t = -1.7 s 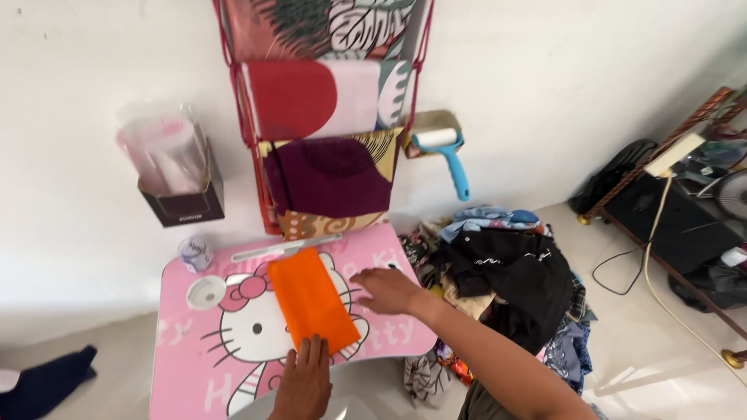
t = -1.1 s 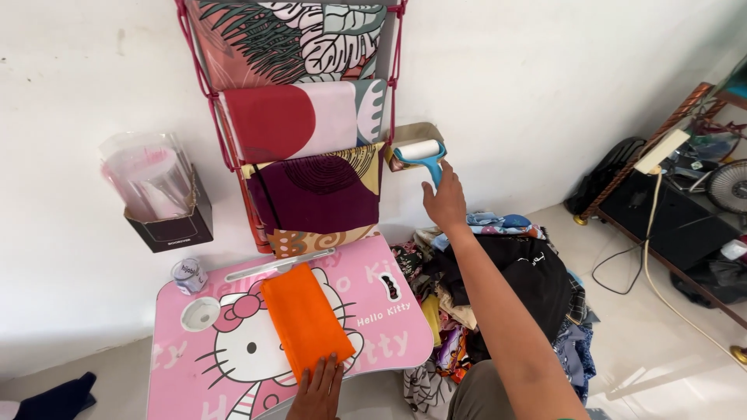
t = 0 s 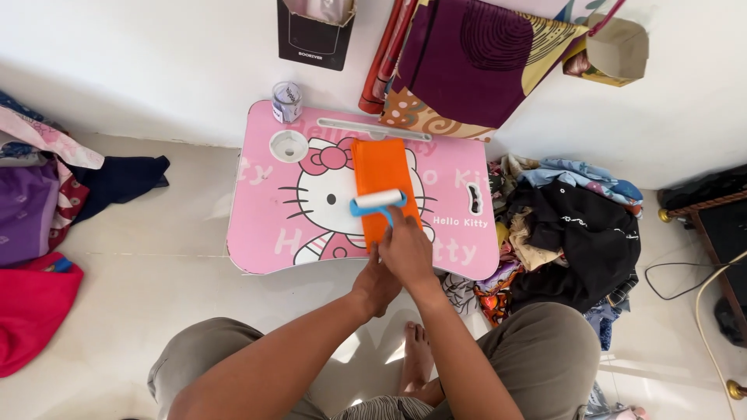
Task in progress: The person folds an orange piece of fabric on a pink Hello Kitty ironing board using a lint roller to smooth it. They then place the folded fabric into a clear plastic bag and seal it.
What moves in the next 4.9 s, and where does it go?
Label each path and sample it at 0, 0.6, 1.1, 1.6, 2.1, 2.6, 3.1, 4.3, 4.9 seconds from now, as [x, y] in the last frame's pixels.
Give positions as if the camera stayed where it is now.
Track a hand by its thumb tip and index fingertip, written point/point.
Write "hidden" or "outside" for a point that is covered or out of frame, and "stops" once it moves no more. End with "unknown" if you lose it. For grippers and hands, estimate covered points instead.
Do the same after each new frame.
blue lint roller: [383, 208] [391, 166] [414, 202] [404, 152] [389, 196] [378, 157] [408, 239] [400, 148] [389, 227]
left hand: [376, 299]/[392, 274] [383, 295]/[408, 260] [384, 300]/[408, 260] [381, 296]/[408, 255] [376, 311]/[400, 268] [374, 322]/[403, 281] [373, 323]/[403, 286] [369, 304]/[394, 264] [371, 292]/[390, 264]
right hand: [390, 231]/[387, 210] [402, 190]/[399, 171] [424, 225]/[423, 206] [413, 173]/[412, 154] [401, 220]/[398, 198] [389, 181]/[388, 159] [421, 266]/[420, 242] [411, 165]/[413, 150] [404, 250]/[398, 226]

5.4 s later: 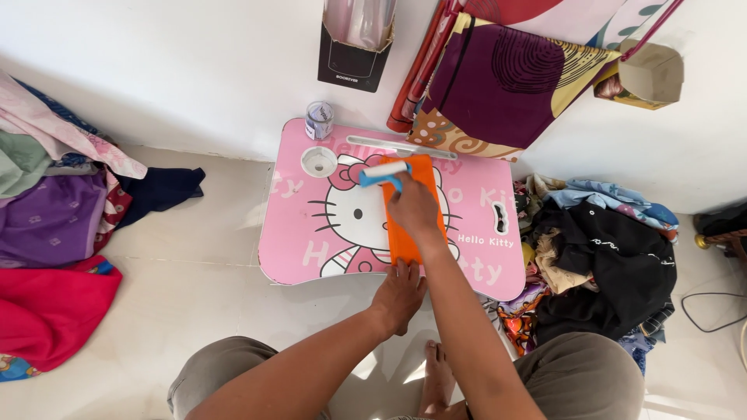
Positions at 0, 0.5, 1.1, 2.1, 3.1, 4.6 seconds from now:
orange fabric: [406, 216] [408, 213] [413, 211] [411, 222] [431, 217] [413, 239]
blue lint roller: [388, 177] [419, 197] [429, 195] [408, 171] [673, 99] [650, 106]
left hand: [390, 318]/[418, 279] [389, 316]/[417, 280] [388, 309]/[417, 276] [392, 306]/[413, 270] [396, 290]/[428, 252] [372, 280]/[395, 249]
right hand: [399, 195]/[394, 179] [428, 217]/[428, 198] [439, 221]/[438, 199] [417, 194]/[416, 174] [658, 130]/[688, 106] [435, 284]/[410, 249]

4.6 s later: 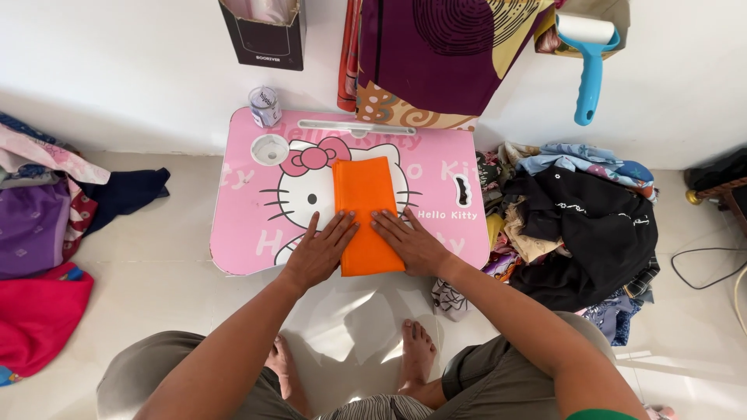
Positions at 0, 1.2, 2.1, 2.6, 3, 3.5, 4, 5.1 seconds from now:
orange fabric: [368, 215] [366, 192] [366, 198] [363, 198] [366, 194] [365, 201] [380, 205] [363, 195]
blue lint roller: [591, 55] [591, 55] [591, 55] [591, 55] [591, 55] [591, 55] [591, 55] [426, 123]
left hand: [336, 259]/[356, 227] [346, 202]/[340, 201] [346, 208]/[333, 190] [344, 211]/[339, 192] [363, 220]/[359, 195] [362, 220]/[340, 188] [391, 265]/[387, 220] [371, 266]/[387, 235]
right hand: [402, 259]/[372, 225] [389, 191]/[390, 189] [392, 194]/[389, 188] [384, 194]/[381, 180] [377, 201]/[379, 177] [380, 209]/[391, 179] [553, 109]/[559, 107] [451, 163]/[453, 124]

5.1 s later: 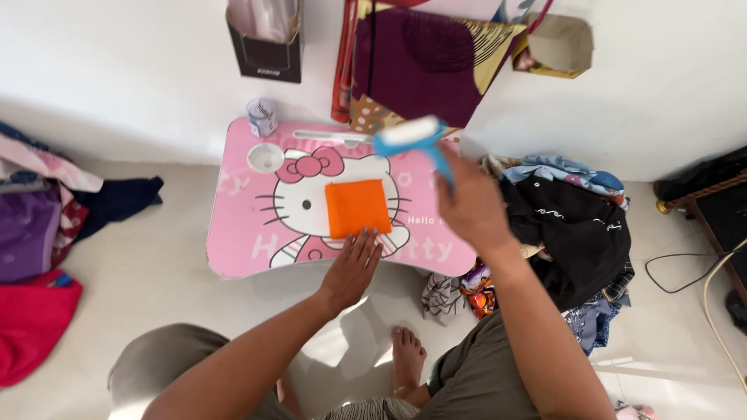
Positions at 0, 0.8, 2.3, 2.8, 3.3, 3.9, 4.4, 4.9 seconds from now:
blue lint roller: [417, 142] [352, 188] [352, 202] [355, 212] [379, 210] [384, 171] [598, 62] [567, 82]
left hand: [364, 276]/[379, 246] [359, 292]/[377, 248] [365, 306]/[394, 271] [359, 290]/[373, 245] [360, 295]/[375, 249] [358, 296]/[376, 251] [369, 289]/[380, 245] [370, 286]/[384, 246]
right hand: [439, 178]/[440, 144] [366, 205]/[366, 185] [383, 204]/[365, 194] [367, 223]/[359, 207] [389, 223]/[388, 205] [400, 195]/[402, 170] [592, 100]/[620, 79] [574, 106]/[605, 84]

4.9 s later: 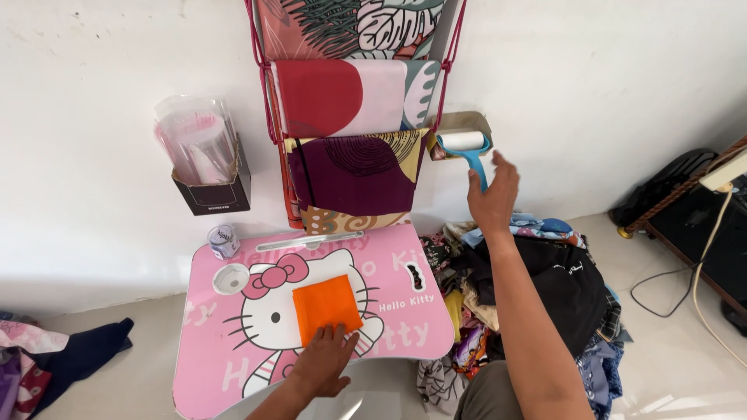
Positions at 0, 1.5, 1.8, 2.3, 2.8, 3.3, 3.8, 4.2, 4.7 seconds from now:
white brand label card: hidden hidden [232, 236] [316, 272] [324, 287] [328, 295] [327, 303] stops
left hand: [345, 378]/[352, 331] [215, 235]/[211, 236] [220, 237]/[218, 237] [299, 275]/[302, 274] [279, 296]/[280, 292] [298, 329]/[300, 313] [293, 320]/[287, 301] [229, 184]/[224, 177] [206, 144]/[198, 145]
right hand: [475, 175]/[492, 155] [341, 254]/[349, 269] [340, 245]/[346, 262] [323, 273]/[322, 274] [336, 286]/[336, 289] [340, 292]/[337, 285] [340, 267]/[343, 283] [338, 269]/[347, 274] [338, 271]/[346, 275]

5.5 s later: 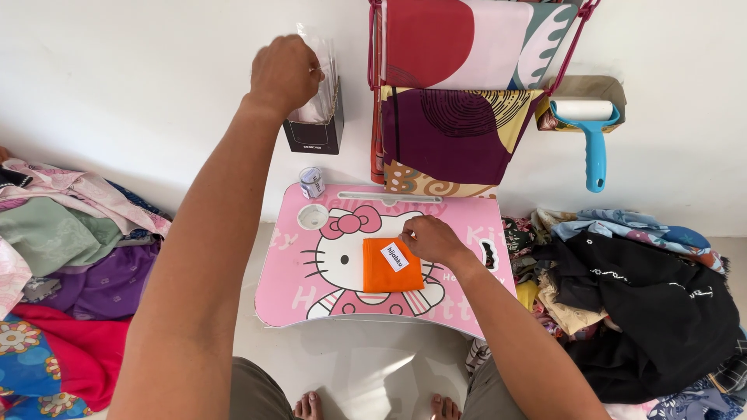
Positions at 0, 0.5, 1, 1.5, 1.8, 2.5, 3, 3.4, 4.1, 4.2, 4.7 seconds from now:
orange fabric: [392, 265] [392, 265] [392, 265] [392, 265] [392, 265] [392, 265] [388, 264] [386, 264] [400, 265] [406, 263] [416, 255]
white brand label card: [394, 258] [394, 256] [390, 259] [390, 259] [390, 259] [390, 259] [395, 256] [395, 258] [413, 265] [418, 264] [428, 256]
clear plastic bag: [313, 76] [304, 59] [386, 199] [375, 249] [349, 210] [367, 241] [330, 248] [313, 249] [320, 258] [324, 259] [340, 263]
left hand: [312, 76]/[310, 73] [293, 8]/[295, 9] [349, 192]/[360, 174] [355, 263]/[360, 237] [336, 213]/[344, 211] [350, 235]/[348, 236] [335, 232]/[333, 231] [319, 242]/[316, 239] [331, 266]/[325, 259] [335, 268]/[330, 260] [362, 283]/[362, 294]
right hand: [406, 237]/[409, 240] [411, 253]/[410, 241] [460, 174]/[399, 176] [402, 207]/[400, 199] [388, 226]/[382, 215] [391, 223]/[392, 219] [401, 254]/[407, 227] [396, 262]/[404, 235] [409, 268]/[419, 259] [414, 266]/[423, 256] [424, 257]/[431, 246]

